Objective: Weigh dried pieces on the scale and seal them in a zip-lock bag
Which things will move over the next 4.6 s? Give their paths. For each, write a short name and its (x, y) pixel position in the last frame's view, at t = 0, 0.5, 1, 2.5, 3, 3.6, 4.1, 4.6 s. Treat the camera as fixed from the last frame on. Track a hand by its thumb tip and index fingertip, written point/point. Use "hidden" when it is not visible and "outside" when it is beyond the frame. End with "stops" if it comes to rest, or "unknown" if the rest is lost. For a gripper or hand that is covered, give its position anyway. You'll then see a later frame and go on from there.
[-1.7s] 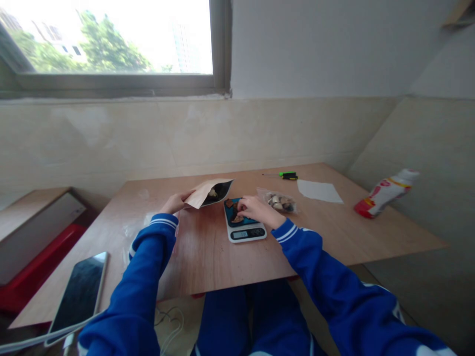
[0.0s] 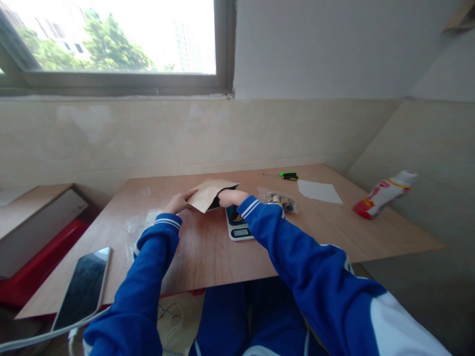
brown paper pouch with red label: (209, 195) (209, 196) (208, 195) hidden (190, 182) (194, 180) stops
clear zip-lock bag with red strip: hidden hidden hidden hidden hidden hidden (169, 224) (213, 211)

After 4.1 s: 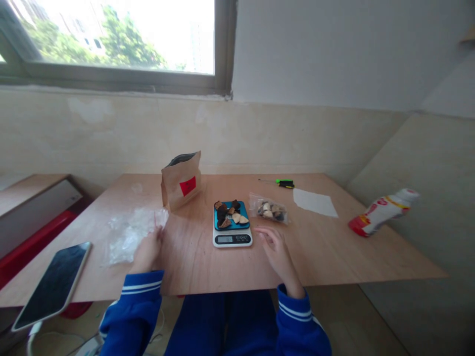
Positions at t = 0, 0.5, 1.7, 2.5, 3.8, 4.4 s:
clear zip-lock bag with red strip: (154, 223) (195, 214) (205, 218) (203, 219) (200, 227) (207, 227)
batch of brown and pale dried pieces: (230, 215) (230, 215) (230, 215) (223, 210) (235, 213) (215, 203)
left hand: (159, 236)/(164, 230) (199, 233)/(200, 218) (191, 220)/(188, 207) (198, 219)/(195, 212) (190, 224)/(192, 220) (201, 219)/(204, 216)
right hand: (261, 234)/(254, 232) (229, 238)/(222, 230) (236, 224)/(234, 225) (220, 214)/(222, 207) (235, 215)/(235, 209) (212, 211)/(215, 201)

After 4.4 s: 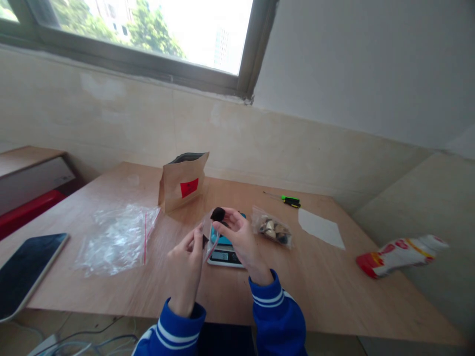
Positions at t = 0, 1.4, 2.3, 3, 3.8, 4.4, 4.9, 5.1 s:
batch of brown and pale dried pieces: (217, 215) (194, 243) (193, 244) (196, 244) (196, 245) (198, 246) stops
left hand: (198, 231)/(202, 226) (184, 232)/(191, 228) stops
right hand: (213, 224)/(217, 212) (216, 215)/(216, 207) (228, 225)/(221, 216) (218, 220)/(221, 210) (234, 216)/(232, 212) (231, 212)/(230, 206) (206, 223)/(206, 208) (205, 229)/(204, 213)

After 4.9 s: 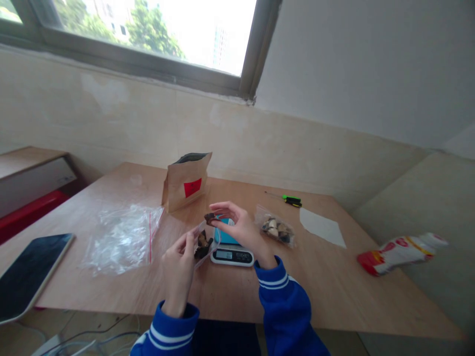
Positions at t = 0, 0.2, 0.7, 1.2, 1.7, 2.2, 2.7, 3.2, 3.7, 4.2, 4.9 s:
clear zip-lock bag with red strip: (202, 244) (203, 246) (205, 257) (222, 251) (223, 257) (224, 263) (227, 268) (229, 269) (230, 266) (230, 266) (228, 262)
batch of brown and pale dried pieces: (203, 246) (203, 247) (211, 260) (225, 258) (223, 264) (224, 270) (228, 275) (231, 274) (231, 271) (231, 273) (228, 268)
left hand: (192, 232)/(197, 229) (190, 232)/(196, 229) (186, 231)/(198, 232) (182, 230)/(210, 227) (199, 237)/(209, 241) (198, 240)/(202, 252) (202, 242)/(205, 243) (204, 244)/(209, 247) (202, 242)/(209, 247) (201, 243)/(205, 247) (209, 245)/(208, 252)
right hand: (212, 223)/(211, 207) (210, 228)/(208, 212) (228, 235)/(220, 223) (255, 230)/(251, 233) (244, 248)/(242, 242) (249, 253)/(242, 249) (260, 252)/(247, 263) (264, 251)/(255, 257) (268, 251)/(254, 257) (268, 256)/(255, 263) (254, 254)/(250, 254)

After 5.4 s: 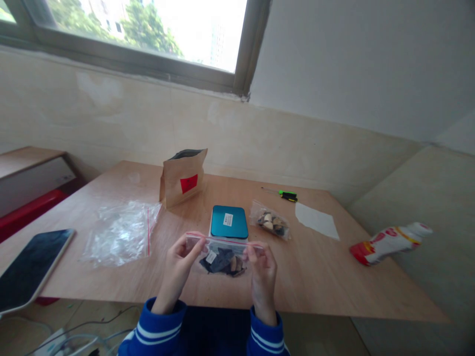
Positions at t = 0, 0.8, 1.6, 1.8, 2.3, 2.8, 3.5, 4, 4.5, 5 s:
clear zip-lock bag with red strip: (223, 256) (222, 257) (221, 259) (222, 261) (221, 262) (220, 262) (222, 266) (222, 264) stops
left hand: (206, 239)/(204, 241) (206, 246)/(207, 246) (208, 246)/(208, 249) (209, 250)/(212, 246) (214, 252)/(214, 254) (213, 250)/(212, 253) (217, 260)/(218, 258) (218, 257)/(220, 258) (220, 259)/(222, 260) (207, 249)/(219, 247)
right hand: (248, 246)/(246, 248) (243, 248)/(240, 250) (243, 249)/(240, 252) (241, 251)/(237, 248) (234, 254)/(233, 257) (233, 251)/(231, 256) (238, 258)/(236, 259) (238, 255)/(235, 257) (233, 254)/(231, 262) (233, 252)/(233, 253)

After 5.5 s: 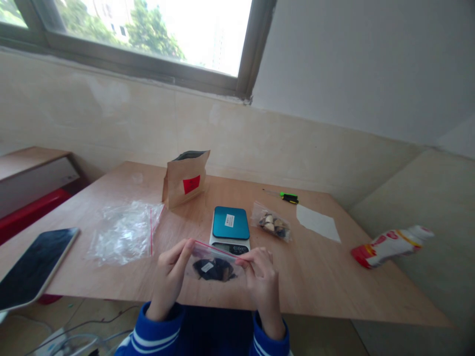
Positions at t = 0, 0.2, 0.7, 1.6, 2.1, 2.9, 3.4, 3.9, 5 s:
brown paper pouch with red label: (186, 179) (186, 179) (186, 179) (186, 179) (186, 179) (197, 199) (198, 200) (196, 203) (196, 197)
clear zip-lock bag with red strip: (215, 265) (214, 266) (222, 257) (282, 235) (278, 231) stops
batch of brown and pale dried pieces: (215, 269) (213, 270) (222, 261) (278, 238) stops
left hand: (193, 243)/(192, 262) (190, 243)/(191, 262) (188, 235)/(205, 243) (181, 235)/(195, 235) (176, 188)/(156, 170) (175, 204)/(183, 201) (170, 202)/(176, 201) (171, 203)/(179, 201) (169, 203)/(179, 195)
right hand: (240, 256)/(240, 267) (238, 256)/(235, 265) (240, 251)/(238, 251) (289, 231)/(309, 231) (271, 234)/(283, 232) (217, 209)/(204, 203) (206, 210)/(201, 210) (193, 208)/(193, 200) (230, 195)/(221, 196)

